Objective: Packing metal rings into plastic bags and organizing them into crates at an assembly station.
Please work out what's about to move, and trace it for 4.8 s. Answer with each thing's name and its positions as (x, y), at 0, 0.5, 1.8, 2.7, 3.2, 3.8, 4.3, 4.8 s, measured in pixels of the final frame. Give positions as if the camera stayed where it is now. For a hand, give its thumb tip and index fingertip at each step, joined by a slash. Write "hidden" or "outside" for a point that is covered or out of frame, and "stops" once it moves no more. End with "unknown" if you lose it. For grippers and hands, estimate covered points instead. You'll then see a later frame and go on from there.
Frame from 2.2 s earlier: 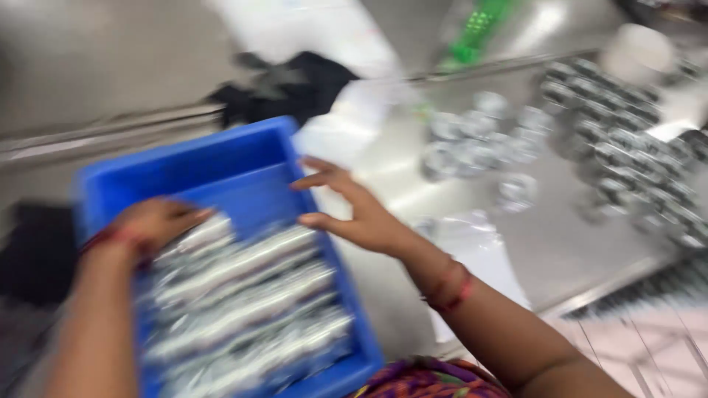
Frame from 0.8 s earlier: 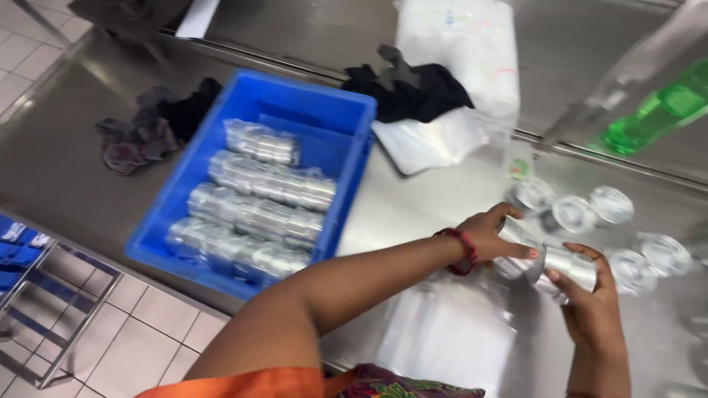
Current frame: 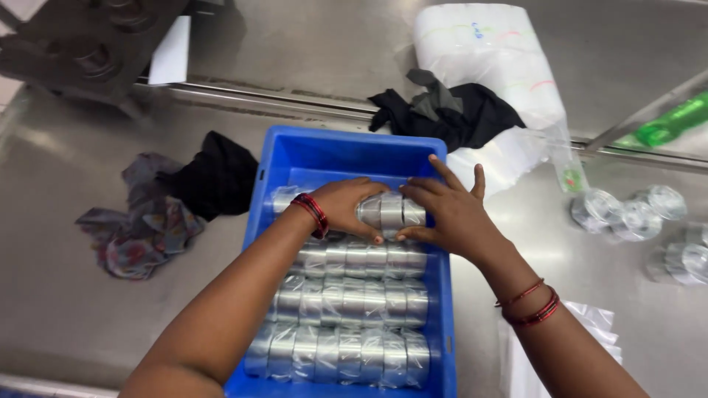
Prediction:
bunch of bagged metal rings: (387, 212) (373, 208) (373, 208) (373, 208) (373, 208) hidden hidden hidden
bunch of bagged metal rings: (633, 219) (633, 219) (645, 272) (327, 164) (318, 176) hidden hidden hidden
small clear plastic bag 1: hidden hidden hidden hidden hidden (665, 395) (643, 373) outside
left hand: (378, 242)/(386, 188) (449, 226)/(436, 163) (639, 279)/(614, 229) (303, 169)/(304, 150) (309, 202)/(317, 173) outside (662, 358)/(655, 360) outside
right hand: (399, 238)/(404, 190) (597, 234)/(657, 218) (653, 292)/(655, 255) (344, 167)/(364, 150) (397, 213)/(400, 184) (672, 374)/outside outside outside/(691, 340)

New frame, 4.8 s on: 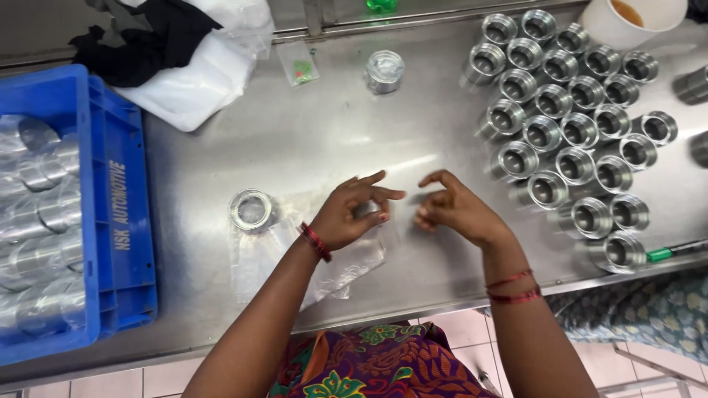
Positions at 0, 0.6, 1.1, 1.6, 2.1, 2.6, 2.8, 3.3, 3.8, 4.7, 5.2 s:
threaded metal ring 1: (426, 210) (396, 207) (442, 179) (353, 121) stops
threaded metal ring 2: (515, 160) (515, 160) (515, 160) (444, 208) (410, 213) (404, 210) (443, 177) (390, 137) stops
threaded metal ring 3: (503, 117) (503, 117) (503, 117) (503, 117) (503, 117) (503, 117) (503, 117) (474, 143) (440, 227) (484, 198) (424, 168)
threaded metal ring 4: (547, 190) (547, 190) (547, 190) (547, 190) (547, 190) (547, 190) (547, 190) (547, 190) (547, 190) (547, 190) (508, 199)
small clear plastic bag 1: (387, 219) (396, 215) (442, 179) (410, 155) (410, 155) (410, 155) (410, 155) (410, 155) hidden hidden hidden
small clear plastic bag 2: hidden hidden (385, 254) (380, 227) (413, 223) (405, 213) (445, 176) (391, 135) (391, 135) hidden hidden
small clear plastic bag 3: hidden hidden hidden hidden hidden hidden (368, 262) (393, 220) (420, 219) (480, 199) (423, 167)
small clear plastic bag 4: hidden hidden hidden hidden hidden hidden hidden hidden hidden (383, 257) (398, 237)
left hand: (389, 219)/(390, 212) (391, 215)/(385, 200) (382, 242)/(381, 241) (382, 219)/(381, 216) (398, 208)/(396, 196) (391, 216)/(387, 201) (367, 243)/(368, 240) (394, 215)/(392, 214) (420, 209)/(418, 202) (385, 244)/(385, 242) (407, 230)/(406, 226)
right hand: (417, 220)/(418, 193) (402, 220)/(409, 203) (453, 206)/(467, 177) (439, 206)/(474, 150) (395, 231)/(396, 204) (408, 222)/(414, 201) (445, 197)/(447, 181) (453, 162)/(498, 122) (419, 235)/(411, 188) (463, 215)/(478, 194) (492, 206)/(555, 171)

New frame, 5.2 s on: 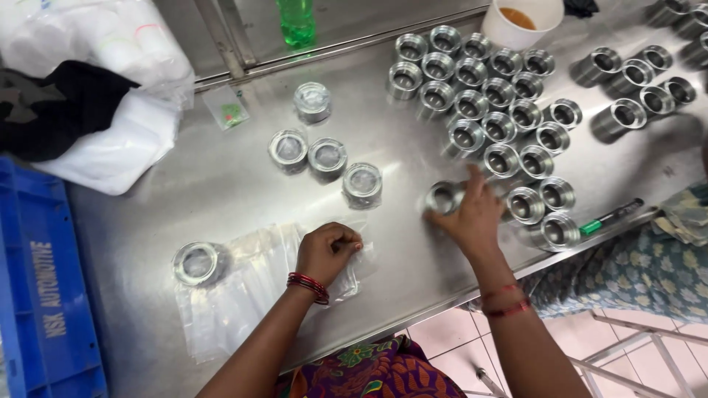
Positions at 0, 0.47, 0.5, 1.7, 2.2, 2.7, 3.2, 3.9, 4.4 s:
threaded metal ring 4: (445, 199) (390, 253) (382, 252) (388, 158) stops
threaded metal ring 5: (465, 137) (465, 137) (465, 137) (459, 142) (398, 226) (374, 249) (374, 244) (388, 159) (388, 159)
threaded metal ring 7: (500, 161) (500, 161) (500, 161) (500, 161) (500, 161) (500, 161) (500, 161) (433, 226) (365, 258)
small clear plastic bag 4: (354, 254) (379, 252) (387, 251) (389, 161) hidden hidden hidden hidden hidden
small clear plastic bag 5: hidden hidden hidden (348, 257) (355, 251) (379, 259) (374, 245) (406, 192) hidden
small clear plastic bag 6: hidden hidden hidden hidden hidden hidden hidden (355, 261) (374, 272)
left hand: (358, 246)/(357, 243) (377, 239)/(379, 232) (371, 238)/(373, 230) (352, 250)/(351, 251) (356, 249)/(351, 245) (358, 243)/(362, 234) (361, 253)/(357, 235) (357, 260)/(356, 256) (373, 246)/(374, 236)
right hand: (433, 208)/(480, 166) (386, 281)/(366, 222) (377, 277)/(363, 223) (439, 160)/(474, 135) (396, 244)/(409, 204) (366, 265)/(369, 233) (383, 250)/(387, 233) (421, 239)/(447, 179) (366, 289)/(356, 232)

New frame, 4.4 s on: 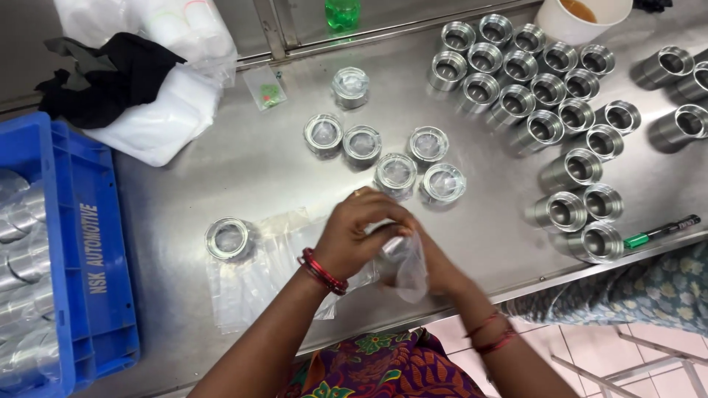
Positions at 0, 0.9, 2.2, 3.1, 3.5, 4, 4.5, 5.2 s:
threaded metal ring 6: (564, 211) (564, 211) (393, 240) (469, 132) stops
threaded metal ring 7: (396, 249) (458, 211) (431, 186) stops
threaded metal ring 8: (601, 241) (601, 241) (601, 241) (580, 247) (427, 236) (383, 236) (464, 228) (469, 167)
threaded metal ring 9: (602, 202) (602, 202) (602, 202) (602, 202) (602, 202) (602, 202) (602, 202) (499, 235)
small clear plastic bag 6: (407, 263) (457, 211) (434, 185) hidden hidden hidden hidden hidden
small clear plastic bag 7: hidden (393, 279) (391, 249) (479, 188) hidden hidden hidden hidden
small clear plastic bag 8: hidden hidden hidden (388, 254) (395, 249) (391, 250) (464, 229) (468, 170)
small clear plastic bag 9: hidden hidden hidden hidden hidden hidden (361, 267) (398, 258)
left hand: (408, 236)/(411, 227) (380, 268)/(385, 265) (383, 254)/(384, 223) (390, 253)/(387, 252) (391, 249)/(394, 243) (377, 255)/(373, 218) (359, 249)/(360, 239) (394, 259)/(391, 254)
right hand: (394, 280)/(388, 221) (451, 240)/(457, 208) (396, 250)/(402, 234) (542, 254)/(619, 227) (408, 249)/(426, 219) (385, 244)/(398, 231) (450, 245)/(467, 225) (479, 246)/(523, 197)

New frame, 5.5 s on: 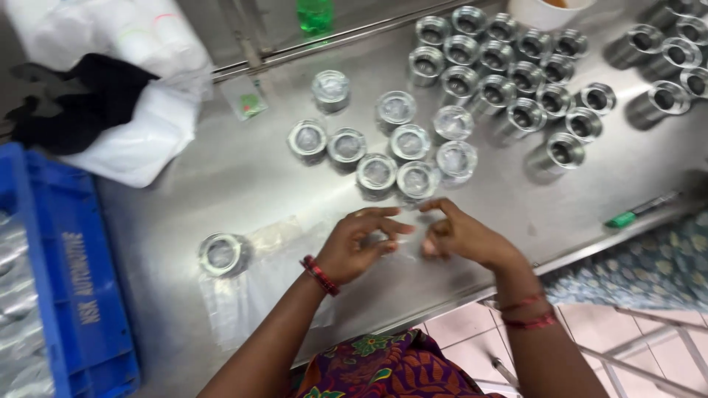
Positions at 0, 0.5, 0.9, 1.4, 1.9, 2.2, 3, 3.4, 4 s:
blue crate of bagged rings: (58, 276) (58, 276) (58, 276) (58, 276) (58, 276) (58, 276) (58, 276) (58, 276) outside
threaded metal ring 2: (346, 148) (346, 148) (346, 148) (346, 148) (331, 169) (341, 172) outside (4, 200) (34, 198)
threaded metal ring 3: (376, 175) (376, 175) (376, 175) (362, 185) (355, 183) (350, 182) outside hidden hidden
threaded metal ring 7: (417, 180) (417, 180) (417, 180) (408, 171) (416, 177) (405, 178) outside (34, 185) (67, 181)
threaded metal ring 9: (434, 238) (378, 241) (433, 176) hidden hidden hidden hidden hidden hidden
small clear plastic bag 9: (404, 245) (383, 251) (433, 177) hidden hidden hidden hidden hidden hidden
left hand: (393, 243)/(396, 237) (366, 253)/(369, 230) (395, 209)/(389, 158) (374, 199)/(364, 160) (359, 174)/(363, 156) (358, 200)/(343, 163) outside (8, 213)/outside outside
right hand: (419, 243)/(418, 215) (388, 244)/(391, 231) (430, 187)/(431, 165) (395, 196)/(414, 147) (409, 201)/(413, 145) (398, 203)/(403, 156) outside (38, 195)/(19, 174) (152, 297)/(169, 232)

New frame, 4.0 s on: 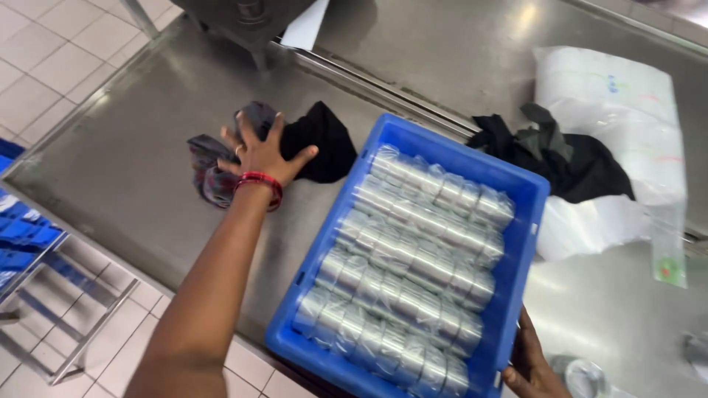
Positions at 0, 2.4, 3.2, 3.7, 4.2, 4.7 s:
blue crate of bagged rings: (412, 265) hidden hidden (271, 72) stops
empty blue crate: hidden hidden hidden outside outside (356, 300)
grey patterned cloth: (227, 160) hidden hidden hidden (398, 139) (398, 139)
small black cloth: (319, 144) hidden hidden hidden (439, 151) (439, 151)

